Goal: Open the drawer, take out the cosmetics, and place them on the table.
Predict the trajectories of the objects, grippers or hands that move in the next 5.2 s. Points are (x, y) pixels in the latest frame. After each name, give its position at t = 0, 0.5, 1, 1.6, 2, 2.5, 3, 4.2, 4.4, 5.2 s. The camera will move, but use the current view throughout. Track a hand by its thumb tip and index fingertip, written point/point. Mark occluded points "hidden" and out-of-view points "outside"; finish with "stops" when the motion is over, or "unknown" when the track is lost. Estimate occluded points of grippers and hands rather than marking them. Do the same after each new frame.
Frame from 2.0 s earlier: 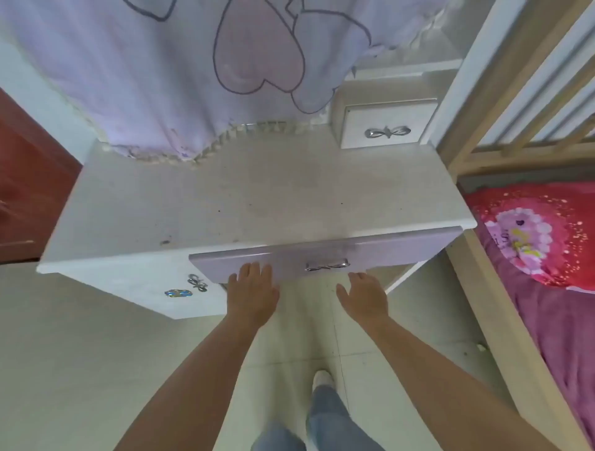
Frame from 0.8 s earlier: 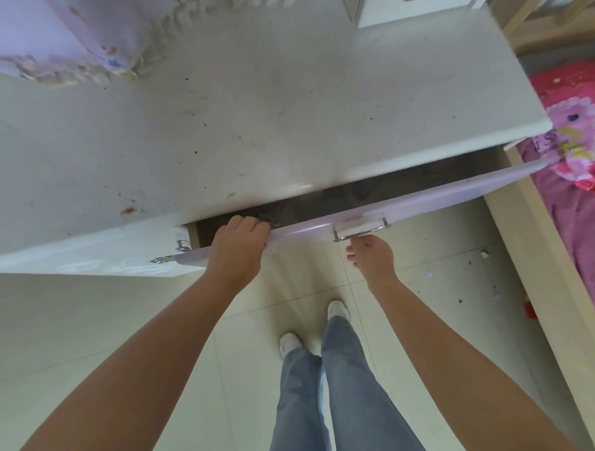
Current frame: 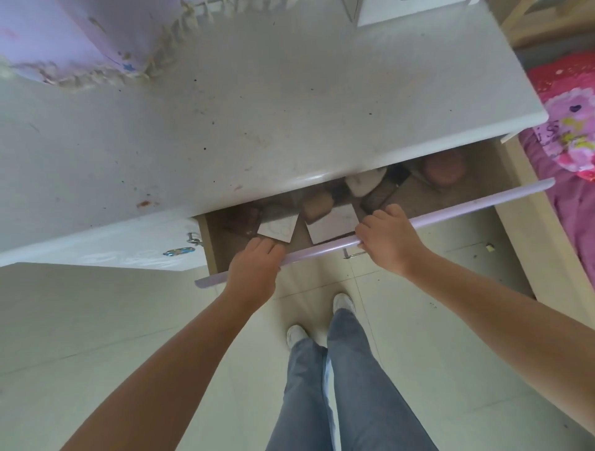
wooden drawer with lilac front: (372, 216) (374, 224) (369, 230) stops
gray square compact with ring design: (278, 227) (278, 227) (280, 226) (279, 232) (210, 235) (18, 219) (9, 219) outside stops
dark brown rectangular palette: (332, 224) (332, 224) (322, 227) (324, 225) (270, 204) (92, 186) (71, 201) (76, 201) stops
brown nine-pan eyeshadow palette: (242, 220) (242, 220) (242, 220) (242, 220) (242, 220) (242, 220) (242, 220) (242, 220) (239, 225) (204, 191)
beige foundation bottle with black cap: (319, 204) (319, 204) (319, 204) hidden hidden hidden hidden (323, 228) (328, 231) (277, 172)
left hand: (273, 290)/(274, 273) (293, 271)/(287, 261) (272, 236)/(282, 209) (275, 248)/(290, 217) (216, 259)/(215, 224) (31, 228)/(33, 210) (12, 230)/(25, 202) (253, 245)/(245, 223) (257, 224)/(237, 211) (209, 222)/(196, 190)
right hand: (383, 267)/(378, 256) (326, 262)/(326, 251) (314, 233)/(299, 216) (325, 240)/(307, 212) (290, 235)/(267, 196) (108, 202)/(91, 176) (73, 217)/(60, 191) (324, 240)/(320, 221) (329, 240)/(324, 218) (279, 176)/(270, 158)

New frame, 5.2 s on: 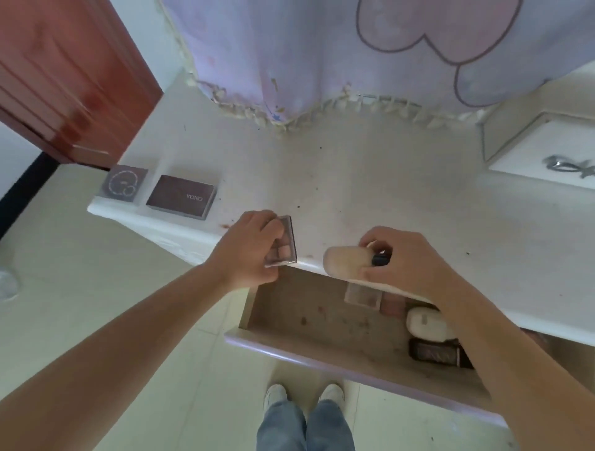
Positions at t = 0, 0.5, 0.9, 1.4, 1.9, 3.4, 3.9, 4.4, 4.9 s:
brown nine-pan eyeshadow palette: (280, 242) (253, 215) (246, 209) (238, 210) (233, 210) stops
beige foundation bottle with black cap: (353, 261) (308, 223) (299, 208) (272, 209) stops
clear pastel concealer palette: (363, 296) (363, 296) (363, 296) (363, 296) (363, 296) (377, 339) (328, 242) (322, 226) (313, 229)
dark rectangular UNNY bottle: (440, 353) (440, 353) (439, 352) (438, 349) (436, 347) (453, 354) (404, 253) (380, 221) (355, 223)
left hand: (270, 273)/(274, 240) (231, 222)/(250, 212) (230, 213)/(247, 199) (229, 221)/(244, 201) (325, 330)/(330, 316) (373, 362)/(383, 306) (323, 256)/(348, 211) (314, 235)/(329, 210) (314, 240)/(320, 224)
right hand: (356, 271)/(355, 251) (306, 211)/(304, 205) (275, 235)/(290, 187) (250, 233)/(268, 186) (420, 365)/(415, 359) (458, 370)/(464, 349) (416, 251)/(400, 228) (387, 228)/(370, 206) (347, 239)/(346, 228)

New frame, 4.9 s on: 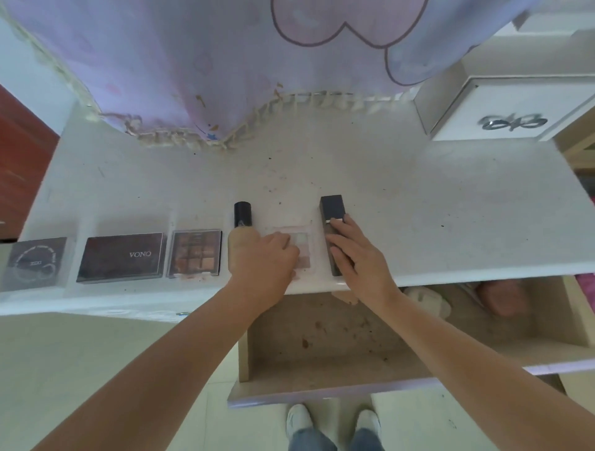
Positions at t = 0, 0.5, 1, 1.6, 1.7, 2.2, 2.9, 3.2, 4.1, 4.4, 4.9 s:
peach cosmetic tube: (345, 298) (345, 298) (342, 290) (354, 297) (359, 303) (378, 327) (395, 241) (385, 231) (390, 242) stops
white oval sunscreen bottle: (428, 302) (428, 302) (415, 310) (426, 321) (427, 322) (422, 333) (454, 250) (439, 240) stops
small pink rectangular blush case: (385, 297) (385, 297) (385, 297) (385, 297) (385, 297) (385, 297) (385, 297) (385, 297) (383, 292) (382, 293) (492, 282)
rounded pink powder compact: (504, 298) (504, 298) (504, 298) (504, 298) (504, 298) (504, 298) (504, 298) (504, 298) (504, 295) (492, 300) (566, 278)
left hand: (298, 262)/(298, 243) (344, 350)/(350, 332) (355, 318)/(352, 284) (353, 309)/(338, 292) (352, 321)/(341, 300) (379, 350)/(367, 319) (399, 250)/(381, 227) (401, 240)/(368, 215) (400, 302)/(371, 285) (394, 295)/(366, 293) (520, 293)/(485, 262)
right hand: (332, 252)/(327, 240) (405, 331)/(400, 320) (421, 321)/(416, 293) (432, 324)/(407, 301) (429, 322)/(405, 302) (414, 349)/(419, 308) (455, 274)/(436, 221) (435, 266)/(418, 218) (496, 312)/(515, 285) (484, 316)/(500, 283) (558, 297)/(548, 246)

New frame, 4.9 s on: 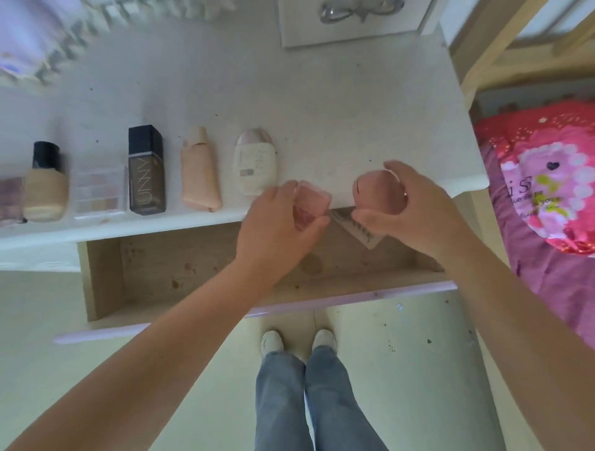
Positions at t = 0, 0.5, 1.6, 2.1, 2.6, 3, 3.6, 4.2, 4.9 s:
small pink rectangular blush case: (311, 205) (310, 162) stops
rounded pink powder compact: (379, 192) (392, 160) (374, 154) stops
tan square makeup palette: hidden hidden hidden (301, 215) (302, 242) (318, 251) (388, 148) (420, 79) (427, 81)
clear mauve four-pan palette: hidden hidden hidden (347, 233) (348, 235) (380, 248) (454, 162) (438, 156) (444, 148)
left hand: (323, 213)/(300, 183) (330, 162)/(316, 137) (301, 251)/(291, 240) (284, 224)/(282, 203) (297, 259)/(296, 223) (317, 279)/(308, 240) (394, 187)/(374, 139) (415, 110)/(407, 64) (388, 166)/(397, 153)
right hand: (348, 213)/(377, 159) (399, 151)/(416, 128) (336, 227)/(350, 199) (359, 234)/(344, 203) (358, 237)/(344, 206) (371, 274)/(366, 227) (457, 185)/(440, 149) (439, 177)/(445, 131) (458, 195)/(458, 186)

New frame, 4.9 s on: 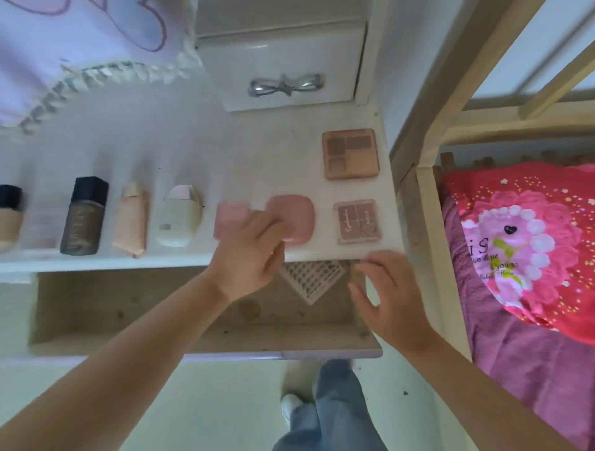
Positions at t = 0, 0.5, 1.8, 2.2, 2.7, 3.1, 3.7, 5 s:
wooden drawer with lilac front: (205, 321) (203, 300) (201, 315) (201, 315) (201, 315) (201, 315) (201, 315) (170, 319)
clear false eyelash box: (313, 278) (293, 261) (223, 275) (205, 273) (188, 333) (253, 194) (281, 141) (284, 145)
small round white jar: hidden (84, 294) hidden (133, 297) (94, 337) (148, 210) (219, 152) (220, 156)
left hand: (279, 242)/(291, 230) (210, 368)/(206, 352) (127, 279)/(119, 246) (130, 300)/(139, 279) (109, 344)/(122, 305) (160, 222)/(153, 191) (226, 163)/(216, 131) (93, 362)/(102, 344)
right hand: (350, 274)/(355, 264) (285, 306)/(311, 245) (201, 306)/(239, 272) (204, 307)/(214, 254) (164, 388)/(200, 318) (217, 215)/(279, 188) (251, 162)/(302, 139) (170, 319)/(172, 287)

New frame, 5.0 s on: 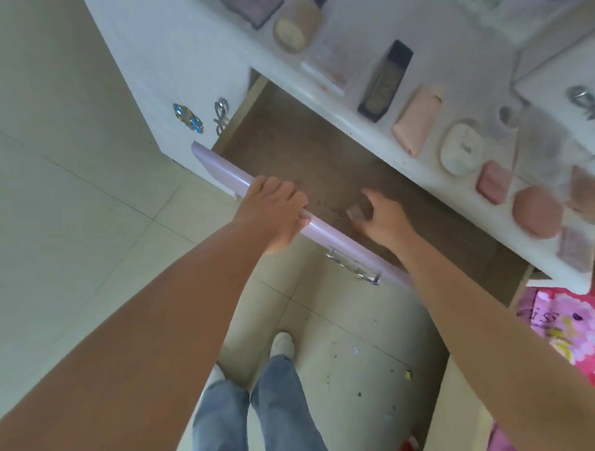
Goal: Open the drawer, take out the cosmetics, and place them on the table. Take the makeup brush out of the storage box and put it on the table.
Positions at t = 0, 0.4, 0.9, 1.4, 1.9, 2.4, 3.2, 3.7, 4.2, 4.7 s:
wooden drawer with lilac front: (353, 219) (386, 233) (386, 233) (386, 233) (396, 229) (414, 209) (434, 201) (434, 201) hidden hidden
tiny clear square eyeshadow case: (358, 212) (416, 205) (474, 90) (484, 93) (484, 93) (484, 93) (484, 93) hidden hidden hidden
left hand: (306, 210)/(301, 198) (357, 189)/(355, 182) (415, 77)/(415, 83) (391, 173)/(359, 147) (304, 210)/(306, 197) (342, 147)/(366, 108) (380, 161)/(392, 122) unknown
right hand: (349, 219)/(358, 192) (411, 221)/(411, 189) (468, 94)/(466, 75) (491, 119)/(489, 114) (419, 286)/(440, 280) (437, 251)/(484, 206) (439, 220)/(474, 169) unknown

